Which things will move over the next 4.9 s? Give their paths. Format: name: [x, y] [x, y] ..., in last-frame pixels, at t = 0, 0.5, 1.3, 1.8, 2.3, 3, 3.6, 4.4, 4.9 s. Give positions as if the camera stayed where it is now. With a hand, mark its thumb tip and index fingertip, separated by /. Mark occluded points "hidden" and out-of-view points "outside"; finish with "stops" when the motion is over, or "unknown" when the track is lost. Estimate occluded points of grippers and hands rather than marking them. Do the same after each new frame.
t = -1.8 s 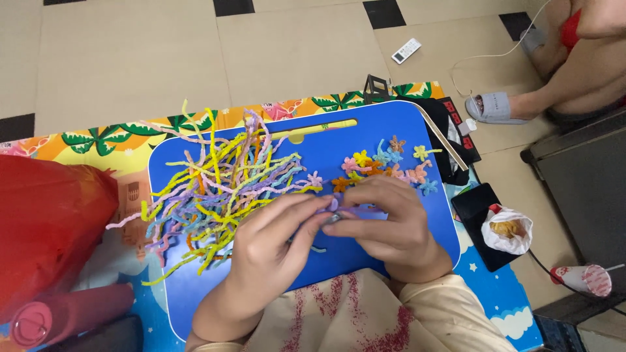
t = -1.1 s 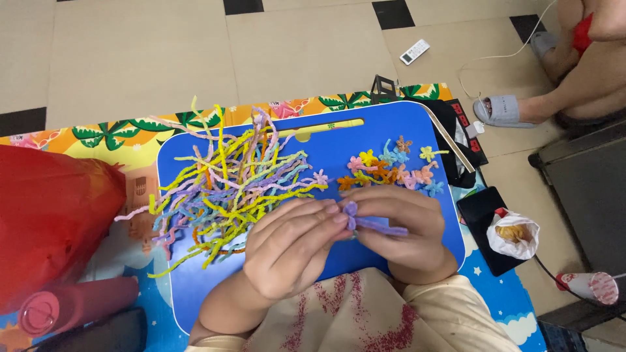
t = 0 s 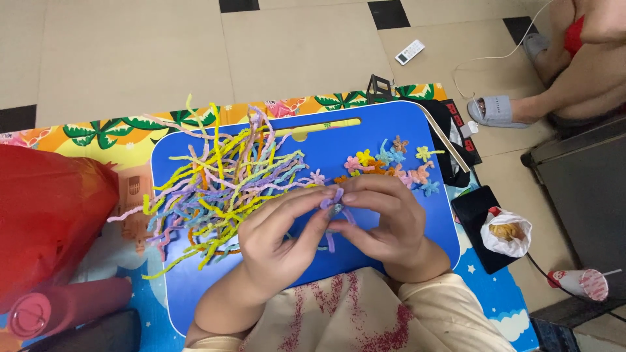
purple pipe cleaner: [335, 202] [339, 198] [341, 203] [333, 205] [334, 201] [339, 191] [322, 171] [316, 173] [315, 170]
left hand: [329, 212]/[327, 195] [328, 195]/[335, 193] [330, 196]/[342, 194] [329, 201]/[334, 198] [329, 196]/[334, 194] [329, 193]/[331, 187] [311, 169]/[313, 168] [306, 162]/[306, 159] [301, 166]/[303, 160]
right hand: [328, 224]/[348, 199] [352, 193]/[352, 192] [352, 194]/[354, 192] [351, 197]/[335, 217] [348, 194]/[342, 208] [344, 188]/[340, 189] [346, 172]/[336, 191] [323, 179]/[320, 191] [334, 179]/[335, 181]

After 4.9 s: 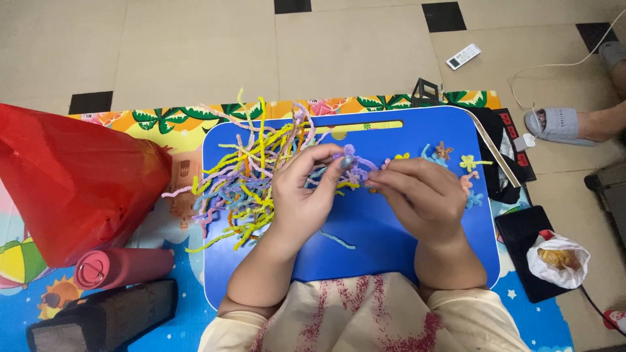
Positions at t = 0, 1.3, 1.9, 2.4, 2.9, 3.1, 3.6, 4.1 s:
purple pipe cleaner: [356, 162] [361, 178] [363, 174] [348, 193] [333, 178] [320, 175] [261, 164] [170, 181]
left hand: [342, 157]/[346, 152] [348, 186]/[347, 177] [346, 178]/[346, 170] [334, 153]/[335, 146] [302, 148]/[301, 131] [282, 145]/[276, 125] [192, 182]/[133, 146] [101, 262]/[35, 229]
right hand: [373, 173]/[374, 175] [376, 168]/[381, 173] [383, 176]/[394, 182] [367, 248]/[385, 252] [367, 206]/[388, 221] [369, 204]/[388, 221] [383, 174]/[374, 162] [337, 172]/[328, 165]

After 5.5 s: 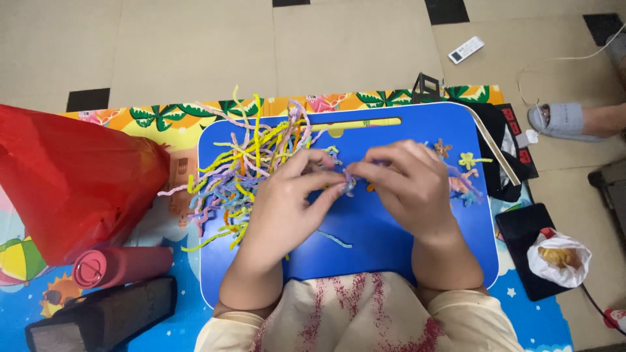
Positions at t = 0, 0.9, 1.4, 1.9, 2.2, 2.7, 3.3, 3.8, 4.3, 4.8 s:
purple pipe cleaner: [348, 176] [349, 159] [346, 160] [348, 177] [337, 177] [338, 167] [355, 187] [366, 168] [377, 117] [380, 129]
left hand: [344, 187]/[346, 180] [341, 159]/[344, 157] [345, 150]/[350, 149] [344, 146]/[347, 143] [346, 151]/[347, 142] [346, 145]/[350, 141] [350, 151]/[352, 149] [348, 154]/[351, 150] [343, 165]/[346, 157] [344, 168]/[347, 164]
right hand: [368, 160]/[354, 168] [361, 161]/[359, 164] [352, 158]/[351, 165] [363, 160]/[361, 159] [370, 149]/[364, 152] [368, 138]/[361, 144] [364, 148]/[357, 156] [355, 158]/[354, 158] [352, 165]/[349, 168] [361, 153]/[353, 148]

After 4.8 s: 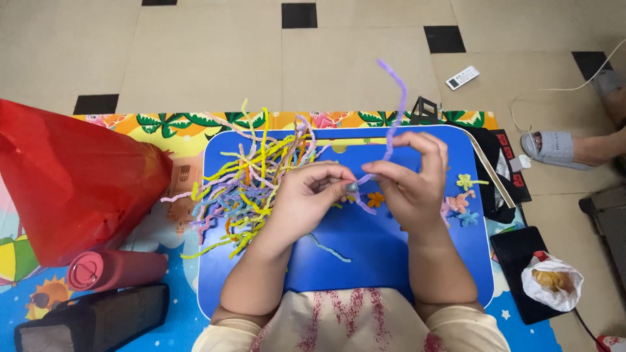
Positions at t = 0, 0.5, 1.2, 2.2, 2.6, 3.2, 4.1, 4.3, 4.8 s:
purple pipe cleaner: [389, 145] [365, 177] [359, 176] [424, 167] [422, 185] [408, 152] [352, 182] [357, 185] [381, 179]
left hand: [352, 181]/[354, 177] [348, 165]/[348, 165] [350, 171]/[335, 148] [366, 178]/[359, 151] [365, 181]/[367, 167] [367, 194]/[372, 186] [344, 156]/[344, 138] [350, 160]/[340, 126] [359, 169]/[332, 125]
right hand: [371, 167]/[363, 161] [349, 180]/[356, 178] [377, 167]/[366, 175] [373, 177]/[374, 180] [382, 176]/[384, 171] [378, 175]/[383, 171] [376, 164]/[355, 170] [366, 164]/[359, 167] [368, 174]/[367, 172]

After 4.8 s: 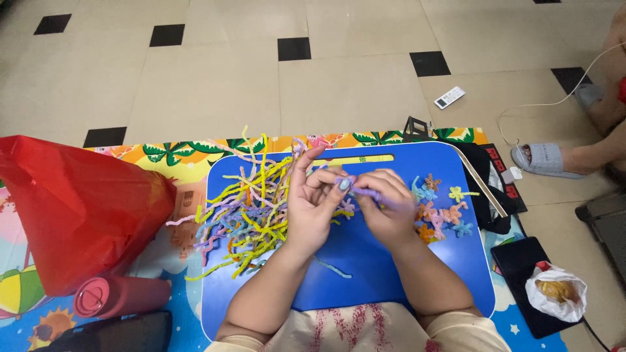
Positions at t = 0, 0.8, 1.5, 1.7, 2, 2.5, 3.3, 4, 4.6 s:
purple pipe cleaner: [367, 193] [384, 183] [341, 199] [341, 199] [345, 204] [366, 194] [375, 193] [355, 197] [347, 198]
left hand: [347, 185]/[320, 146] [353, 202]/[356, 190] [334, 176]/[335, 174] [340, 181]/[338, 176] [345, 185]/[335, 161] [350, 188]/[339, 163] [356, 204]/[358, 192] [346, 194]/[349, 192] [339, 184]/[332, 165]
right hand: [354, 189]/[354, 187] [363, 185]/[365, 183] [345, 195]/[340, 193] [352, 191]/[345, 189] [351, 188]/[348, 188] [353, 188]/[354, 191] [371, 188]/[369, 186] [359, 197]/[358, 195] [358, 200]/[354, 201]

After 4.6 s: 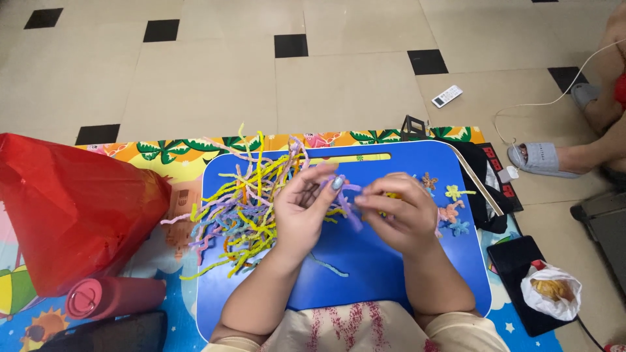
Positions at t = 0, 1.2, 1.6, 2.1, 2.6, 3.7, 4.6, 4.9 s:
purple pipe cleaner: [346, 198] [360, 186] [362, 190] [361, 202] [356, 217] [356, 197] [355, 198] [366, 199]
left hand: [338, 184]/[331, 165] [347, 194]/[292, 150] [354, 197]/[354, 186] [349, 203]/[353, 198] [352, 208]/[356, 201] [353, 199]/[354, 193] [349, 197]/[355, 192] [353, 203]/[359, 198]
right hand: [357, 201]/[354, 201] [361, 192]/[353, 190] [361, 195]/[368, 176] [363, 195]/[369, 197] [363, 201]/[361, 205] [363, 194]/[361, 194] [363, 195]/[364, 198] [369, 195]/[364, 191]

